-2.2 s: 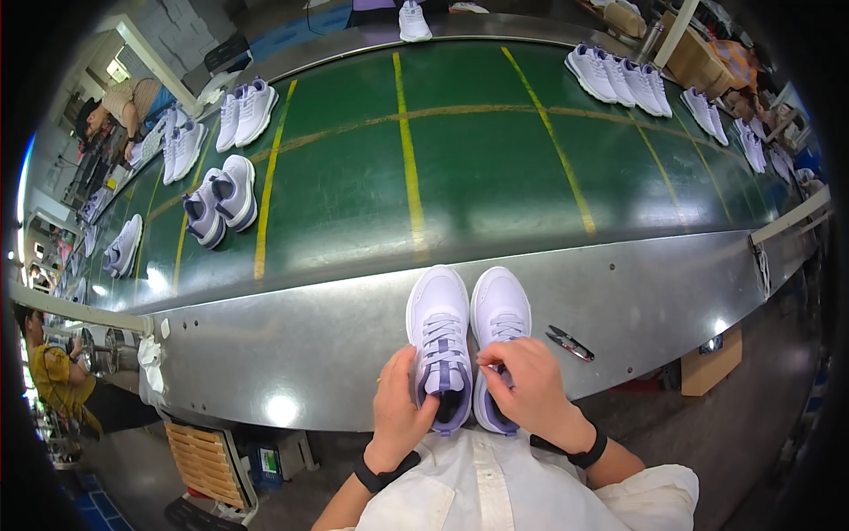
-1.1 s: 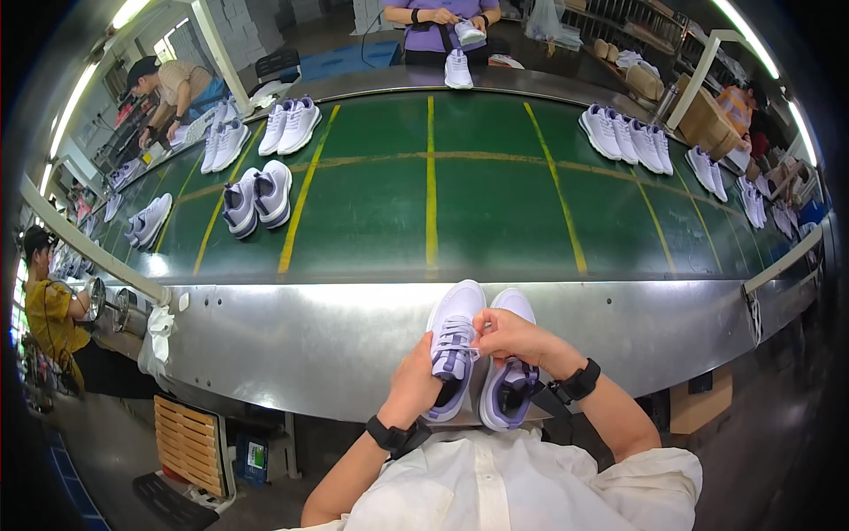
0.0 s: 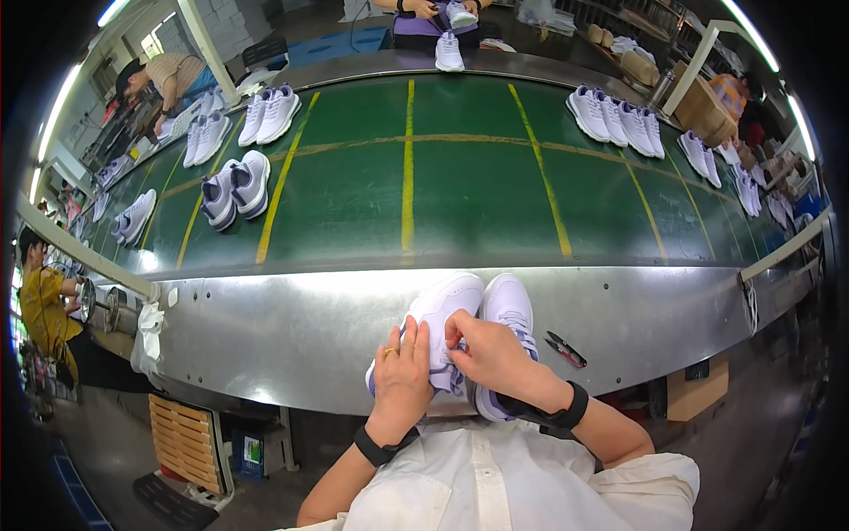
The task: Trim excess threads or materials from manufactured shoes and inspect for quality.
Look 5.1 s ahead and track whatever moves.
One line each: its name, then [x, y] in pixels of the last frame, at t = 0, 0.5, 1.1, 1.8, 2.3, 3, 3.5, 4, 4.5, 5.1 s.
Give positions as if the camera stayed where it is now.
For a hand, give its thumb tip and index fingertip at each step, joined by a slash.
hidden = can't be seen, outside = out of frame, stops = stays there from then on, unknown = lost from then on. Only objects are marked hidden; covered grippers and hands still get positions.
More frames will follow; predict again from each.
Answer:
lavender sneaker with purple trim: [436, 325] [437, 338] [450, 331] [462, 337] [472, 328] [489, 324] [484, 337] [481, 331] [490, 336] [495, 338]
lavender sneaker with purple trim: [508, 332] [508, 332] [508, 332] [508, 332] [508, 332] [508, 332] [508, 332] [508, 332] [539, 346] [565, 329]
black and red thread snips: [566, 349] [566, 349] [566, 349] [566, 349] [566, 349] [566, 349] [566, 349] [566, 349] [566, 349] [584, 353]
left hand: [417, 365]/[422, 324] [401, 359]/[408, 317] [422, 372]/[429, 327] [444, 384]/[454, 338] [452, 379]/[455, 332] [452, 372]/[460, 326] [468, 374]/[443, 331] [460, 358]/[440, 327] [474, 380]/[452, 343] [474, 384]/[458, 345]
right hand: [451, 350]/[453, 334] [468, 354]/[472, 338] [452, 366]/[450, 349] [470, 378]/[465, 362] [466, 374]/[460, 359] [483, 355]/[484, 339] [531, 373]/[530, 362] [567, 394]/[560, 385] [542, 394]/[558, 377] [587, 354]/[597, 341]

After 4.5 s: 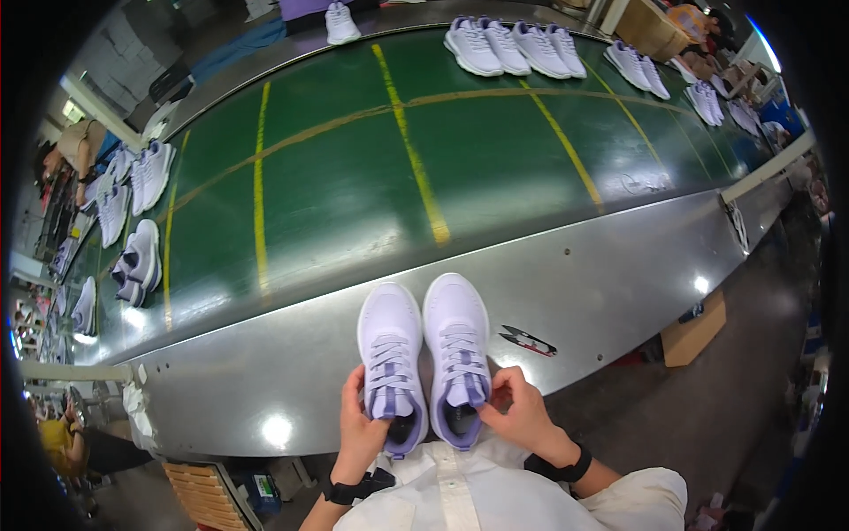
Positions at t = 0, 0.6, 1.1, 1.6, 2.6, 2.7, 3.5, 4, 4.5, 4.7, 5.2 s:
lavender sneaker with purple trim: [391, 361] [395, 365] [391, 367] [393, 368] [408, 352] [408, 350] [384, 324] [348, 253] [278, 200] stops
lavender sneaker with purple trim: [458, 356] [470, 347] [470, 347] [470, 347] [470, 347] [470, 347] [446, 312] [409, 251] [320, 178] stops
black and red thread snips: [529, 341] [531, 336] [517, 364] [515, 367] [533, 337] [538, 328] stops
left hand: [397, 403]/[366, 366] [396, 409]/[369, 369] [395, 401]/[368, 366] [400, 399]/[370, 360] [410, 394]/[381, 358] [410, 399]/[385, 364] [463, 416]/[437, 380] [407, 316]/[382, 295] [353, 230]/[344, 200] [394, 283]/[382, 256] [392, 304]/[391, 299]
right hand: [476, 407]/[493, 384] [530, 342]/[539, 325] [509, 377]/[510, 352] [510, 376]/[509, 358] [536, 336]/[549, 304] [530, 348]/[542, 311] [470, 337]/[468, 318] [516, 345]/[517, 328] [521, 339]/[519, 322] [520, 338]/[517, 322] [527, 336]/[525, 321]

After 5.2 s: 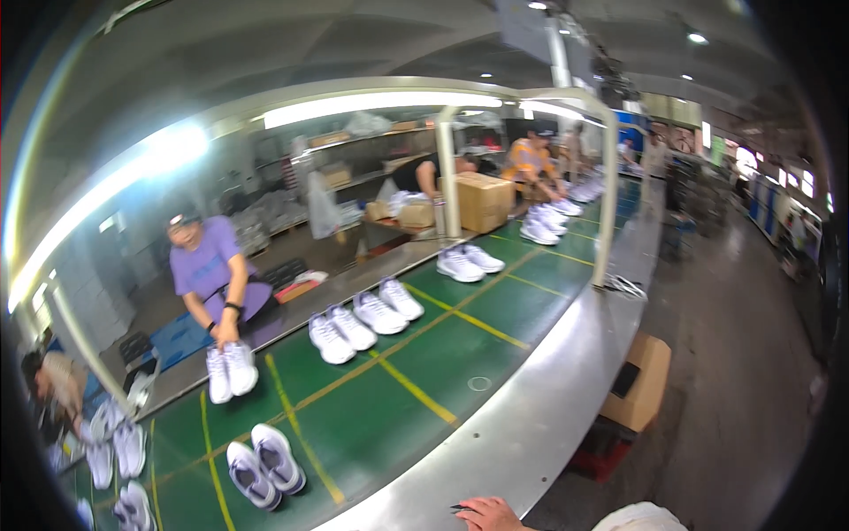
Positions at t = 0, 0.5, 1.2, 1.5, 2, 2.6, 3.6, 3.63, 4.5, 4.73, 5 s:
left hand: outside outside [386, 526]/[381, 521] [388, 524]/[385, 520] [392, 522]/[386, 517] [394, 519]/[392, 516] [409, 510]/[404, 507] [408, 510]/[404, 508] [417, 508]/[412, 506] stops
right hand: [468, 523]/[461, 514] [479, 522]/[471, 515] [492, 510]/[480, 503] [497, 500]/[492, 493] [484, 481]/[478, 476] [482, 490]/[472, 488] [483, 490]/[478, 484] [484, 490]/[479, 483] [490, 483]/[488, 475] stops

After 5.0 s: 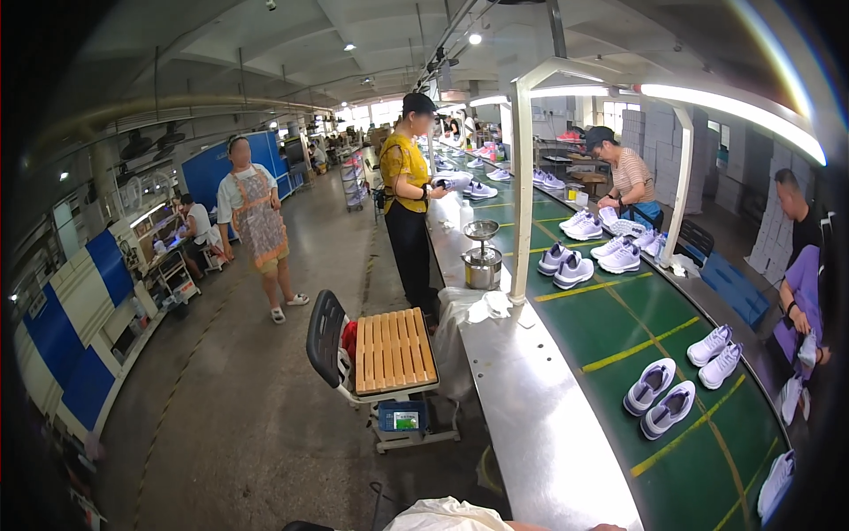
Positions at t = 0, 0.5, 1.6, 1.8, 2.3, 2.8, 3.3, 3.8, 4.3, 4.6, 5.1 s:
left hand: outside outside outside outside outside [626, 520]/[629, 518] [504, 365]/[489, 346] [505, 364]/[492, 345] [540, 428]/[541, 410] [543, 484]/[550, 469] [543, 490]/[548, 482]

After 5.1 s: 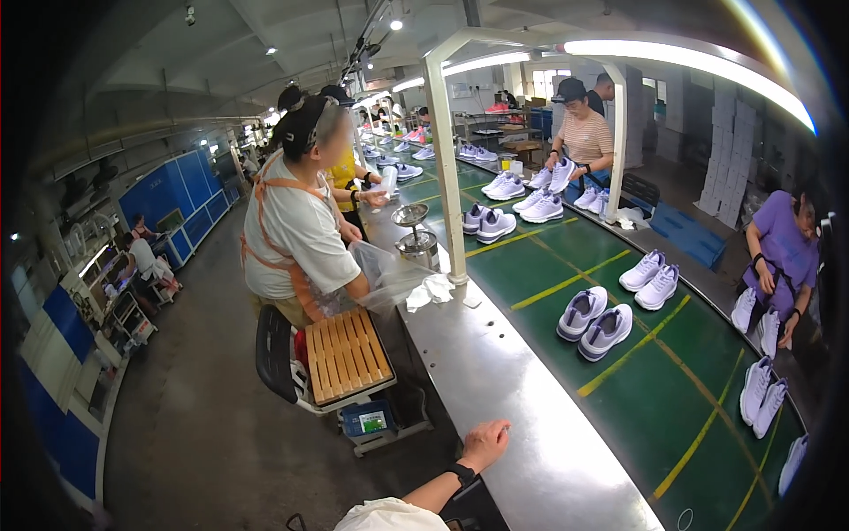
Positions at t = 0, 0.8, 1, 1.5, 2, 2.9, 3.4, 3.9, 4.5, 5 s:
left hand: [503, 431]/[506, 423] [506, 438]/[509, 432] [507, 439]/[511, 434] [508, 441]/[511, 437] [511, 446]/[514, 442] [516, 453]/[519, 448] [516, 454]/[519, 450] [520, 457]/[523, 452] [516, 457]/[520, 453] [520, 441]/[524, 437]

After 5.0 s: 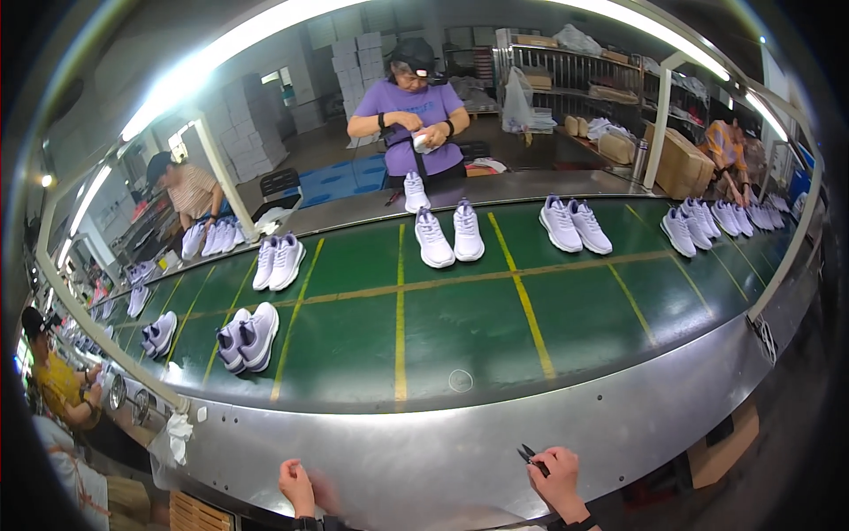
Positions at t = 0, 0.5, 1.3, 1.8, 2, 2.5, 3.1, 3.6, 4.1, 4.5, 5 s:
black and red thread snips: [535, 461] [528, 465] [542, 467] [552, 469] [557, 467] [565, 471] [571, 468] [583, 465] [580, 456] [583, 451] [596, 441]
lavender sneaker with purple trim: [432, 239] [432, 239] [422, 255] [401, 301] [396, 308] [401, 302] stops
lavender sneaker with purple trim: [467, 232] [467, 232] [462, 254] [434, 325] [453, 315] [439, 324] stops
left hand: [298, 467]/[297, 462] [431, 309]/[410, 302] [444, 287]/[411, 279] [386, 308]/[370, 294] [448, 289]/[432, 273] [434, 280]/[422, 272] [400, 436]/[383, 441] [417, 359]/[403, 360] [381, 524]/[384, 528] [415, 344]/[414, 341] [426, 325]/[427, 328]
right hand: [529, 468]/[534, 463] [530, 477]/[534, 472] [538, 489]/[543, 481] [547, 476]/[551, 469] [553, 475]/[558, 466] [562, 478]/[566, 470] [569, 477]/[572, 469] [577, 473]/[581, 464] [578, 464]/[581, 456] [582, 459]/[585, 451] [595, 447]/[599, 439]

